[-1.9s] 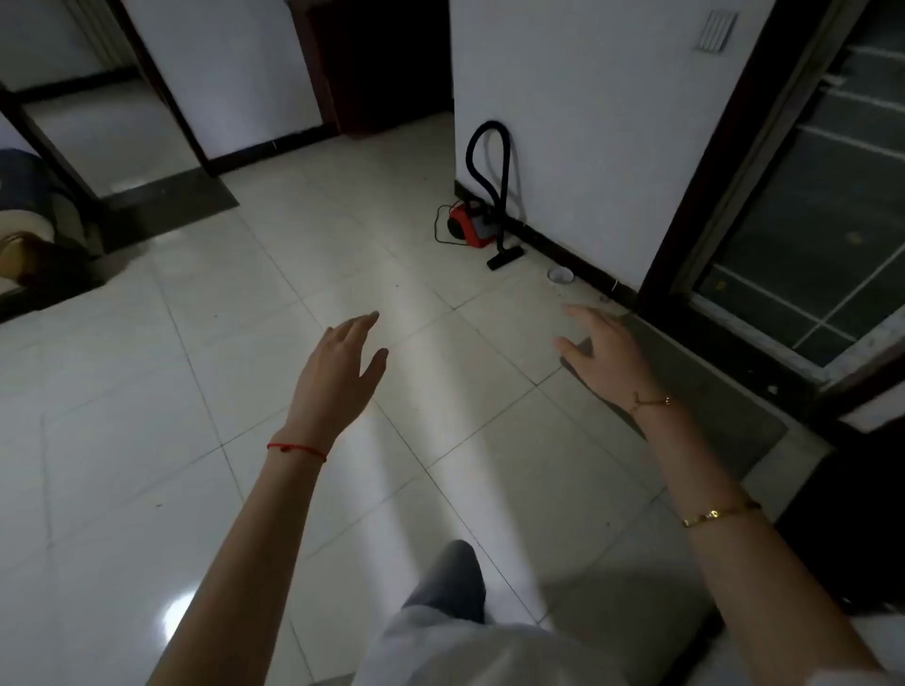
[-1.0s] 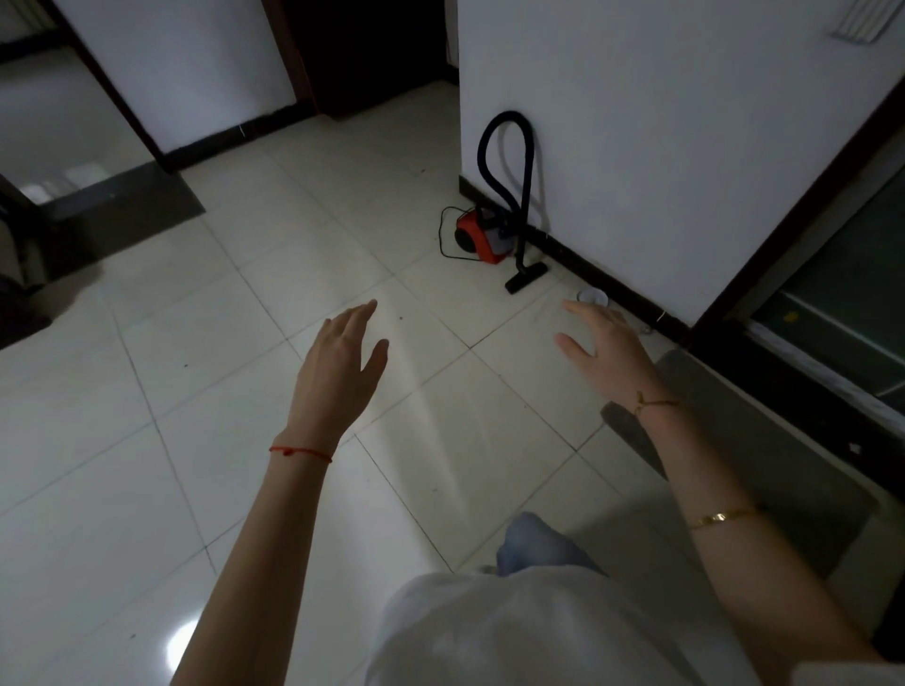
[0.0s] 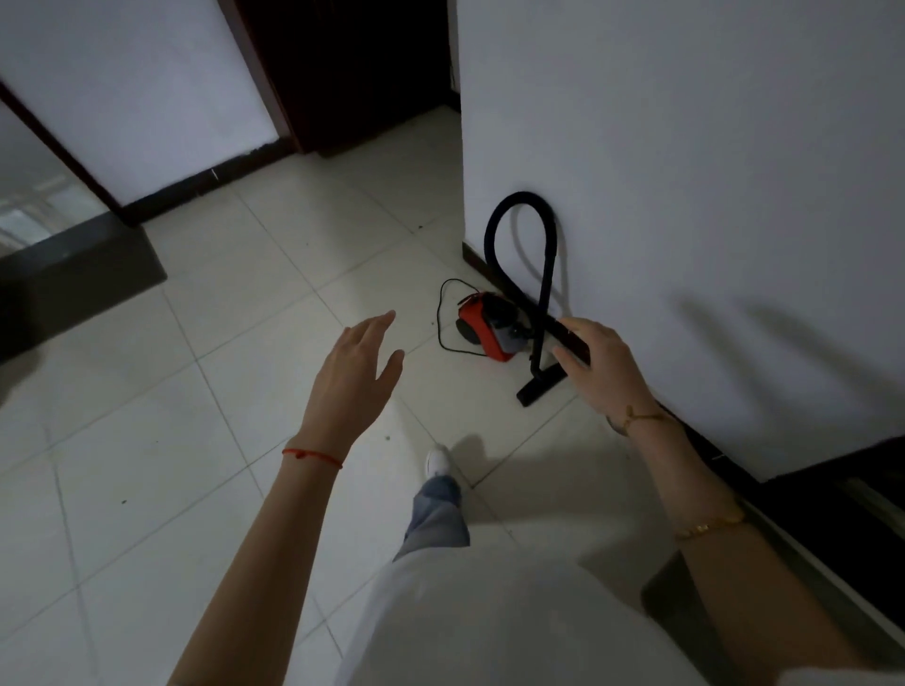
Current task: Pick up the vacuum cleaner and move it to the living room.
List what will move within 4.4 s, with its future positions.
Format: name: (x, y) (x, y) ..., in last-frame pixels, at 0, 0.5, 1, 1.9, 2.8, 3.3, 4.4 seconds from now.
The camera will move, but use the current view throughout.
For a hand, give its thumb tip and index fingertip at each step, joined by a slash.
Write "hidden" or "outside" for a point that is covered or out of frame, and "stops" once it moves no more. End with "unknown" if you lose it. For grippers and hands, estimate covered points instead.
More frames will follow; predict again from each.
black vacuum hose with wand and floor nozzle: (543, 311) (543, 311) (543, 311) (543, 311) (526, 304) (524, 300) (536, 303)
left hand: (399, 351)/(390, 311) (406, 188)/(406, 166) (426, 150)/(432, 136) (462, 243)/(466, 237) (484, 303)/(490, 292) (485, 299)/(496, 294) (497, 305)/(501, 301)
right hand: (557, 347)/(562, 319) (517, 211)/(529, 197) (515, 180)/(527, 170) (507, 259)/(537, 252) (509, 305)/(528, 291) (507, 302)/(517, 296) (521, 299)/(535, 292)

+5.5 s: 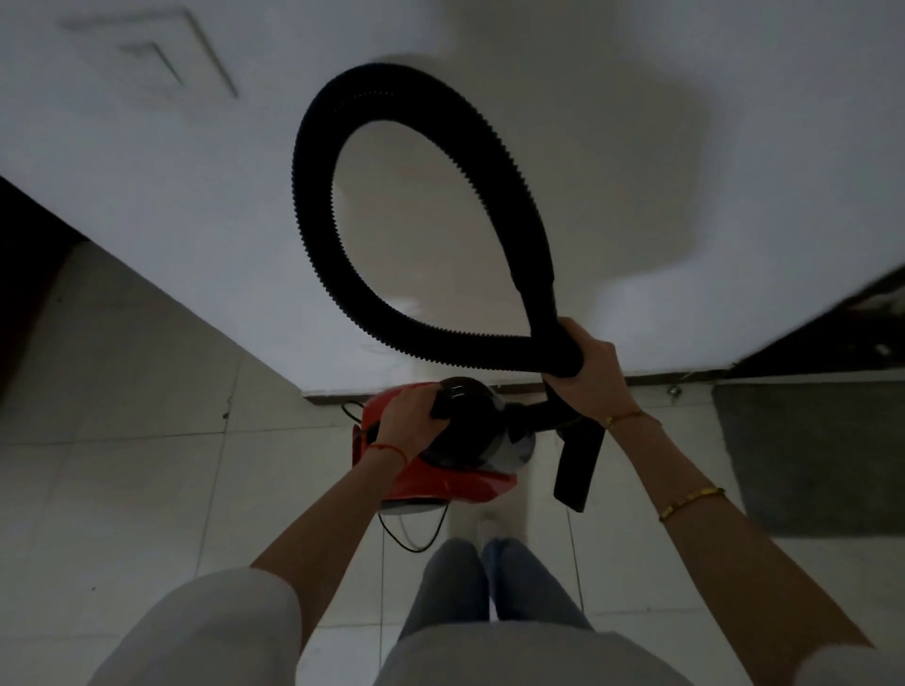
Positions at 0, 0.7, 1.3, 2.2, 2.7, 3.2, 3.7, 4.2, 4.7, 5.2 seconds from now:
red and black vacuum cleaner body: (445, 443) (486, 499) outside outside hidden hidden hidden hidden hidden hidden
black vacuum hose with wand and floor nozzle: (556, 354) (695, 566) outside hidden hidden hidden hidden hidden hidden hidden
left hand: (445, 412)/(445, 401) (514, 471)/(512, 470) outside unknown
right hand: (543, 366)/(545, 319) (659, 553)/(695, 514) outside unknown

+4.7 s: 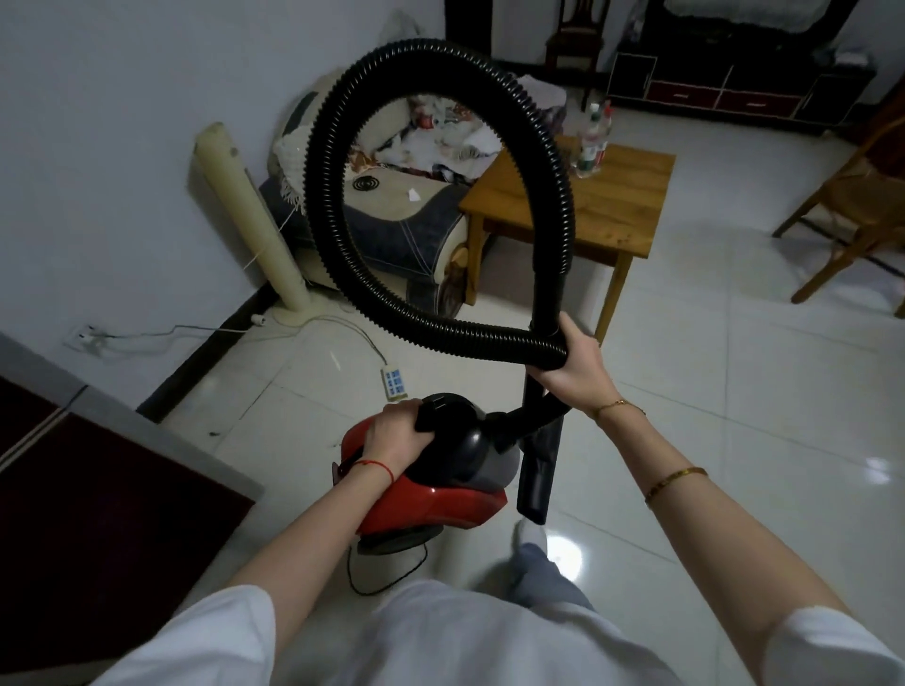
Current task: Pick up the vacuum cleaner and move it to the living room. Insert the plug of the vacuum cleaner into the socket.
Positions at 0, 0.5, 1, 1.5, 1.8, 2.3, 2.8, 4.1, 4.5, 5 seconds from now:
red and black vacuum cleaner body: (428, 467) (468, 355) (467, 308) (467, 326) (461, 344) (459, 344) stops
black vacuum hose with wand and floor nozzle: (546, 348) (547, 222) (515, 193) (498, 232) (490, 264) (487, 269) stops
black power plug with cord: hidden hidden hidden hidden hidden hidden hidden (431, 333) (406, 329) (386, 349)
left hand: (429, 426)/(424, 416) (467, 313)/(464, 307) (465, 273)/(462, 269) (464, 300)/(461, 296) (460, 322)/(453, 317) (455, 326)/(452, 323) (459, 328)/(455, 326) (437, 329)/(436, 338) (419, 362)/(413, 365) (400, 383)/(392, 386)
right hand: (527, 363)/(536, 330) (537, 233)/(539, 206) (508, 201)/(508, 183) (492, 240)/(494, 228) (484, 272)/(486, 260) (480, 277)/(485, 262) (476, 283)/(485, 257) (444, 335)/(442, 334) (417, 337)/(422, 338) (388, 341)/(388, 346)

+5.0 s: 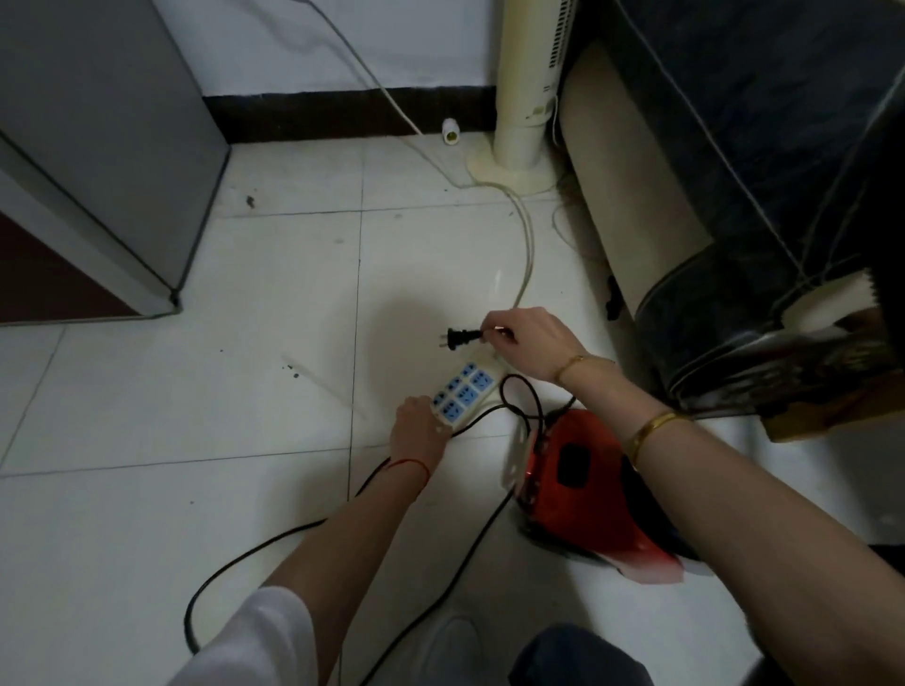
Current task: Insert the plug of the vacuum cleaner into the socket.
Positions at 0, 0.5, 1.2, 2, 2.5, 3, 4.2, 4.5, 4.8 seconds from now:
red and black vacuum cleaner body: (608, 495) (608, 495) (608, 495) (608, 495) (608, 495) (616, 498) (569, 467) (583, 484) (600, 500)
black power plug with cord: (460, 338) (457, 387) (440, 394) (444, 402) (446, 414) stops
left hand: (445, 420)/(431, 408) (453, 424)/(428, 401) (446, 416)/(425, 390) (443, 417)/(420, 388) (556, 455)/(562, 416) (587, 493)/(585, 444) (517, 455)/(523, 415) (556, 440)/(562, 412) (850, 423)/(835, 417)
right hand: (493, 327)/(485, 336) (460, 368)/(468, 369) (483, 403)/(470, 400) (443, 396)/(441, 376) (631, 433)/(644, 404) (656, 481)/(668, 463) (593, 440)/(607, 427) (669, 432)/(667, 409) outside

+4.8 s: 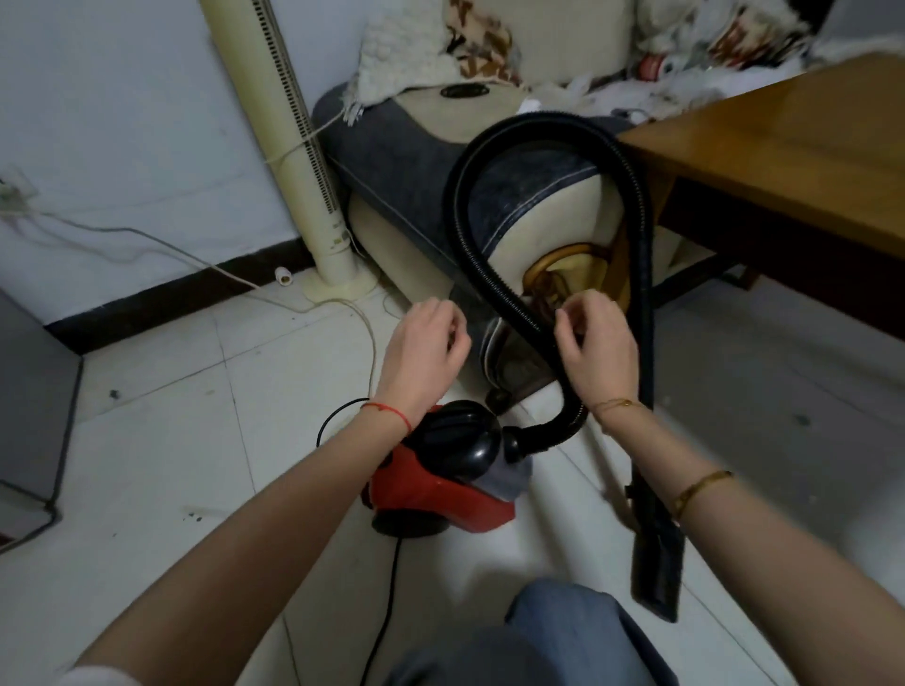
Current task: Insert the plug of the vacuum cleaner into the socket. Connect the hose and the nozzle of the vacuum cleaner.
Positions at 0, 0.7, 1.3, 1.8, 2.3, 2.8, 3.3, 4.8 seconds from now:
black vacuum hose with wand and floor nozzle: (641, 332) (642, 328) (591, 328) (556, 356) (576, 402) (605, 392) (639, 362) (624, 398)
left hand: (459, 327)/(458, 328) (594, 312)/(612, 276) (572, 289)/(585, 266) (538, 336)/(535, 307) (545, 394)/(538, 376) (578, 390)/(574, 374) (617, 359)/(617, 347) (597, 412)/(584, 387)
right hand: (564, 311)/(566, 314) (619, 328)/(647, 313) (582, 345)/(590, 322) (555, 386)/(558, 364) (581, 417)/(575, 394) (625, 406)/(609, 387) (632, 377)/(634, 367) (610, 404)/(613, 394)

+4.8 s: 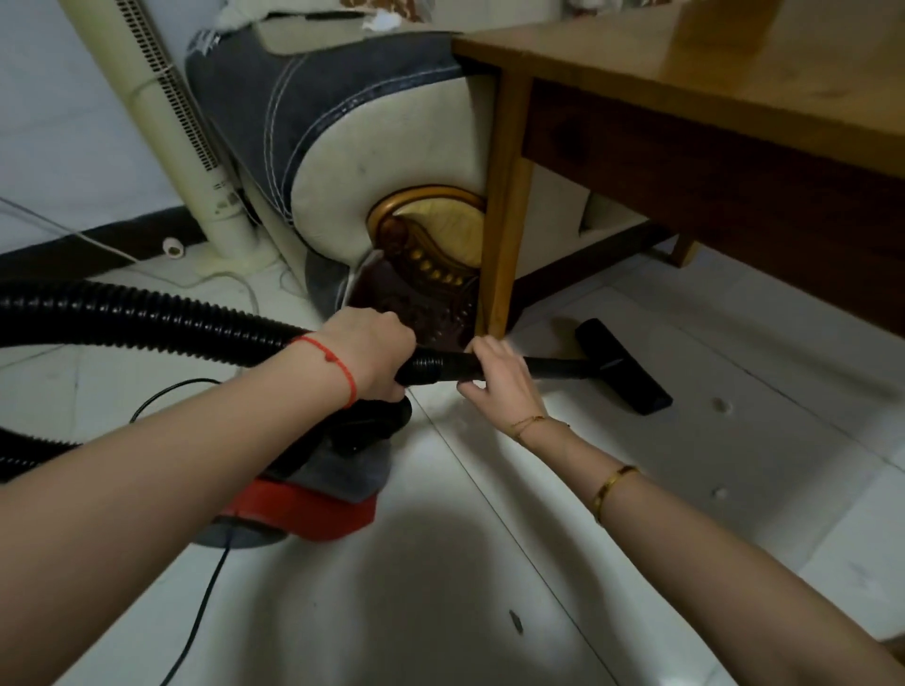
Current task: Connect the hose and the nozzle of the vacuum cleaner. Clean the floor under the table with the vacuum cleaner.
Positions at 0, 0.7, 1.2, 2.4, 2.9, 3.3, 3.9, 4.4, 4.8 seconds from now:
black vacuum hose with wand and floor nozzle: (467, 366) (595, 354) (606, 353) (652, 395) (746, 411) (679, 389) (523, 365) (533, 361) (594, 333)
left hand: (408, 380)/(402, 350) (560, 364)/(552, 342) (571, 360)/(564, 338) (609, 396)/(609, 367) (700, 399)/(699, 381) (636, 389)/(636, 366) (482, 376)/(475, 349) (504, 371)/(497, 349) (566, 341)/(560, 324)
right hand: (461, 376)/(466, 364) (600, 366)/(603, 356) (610, 366)/(614, 354) (653, 407)/(664, 399) (749, 427)/(755, 413) (681, 403)/(686, 392) (529, 379)/(530, 364) (537, 368)/(543, 358) (593, 342)/(600, 333)

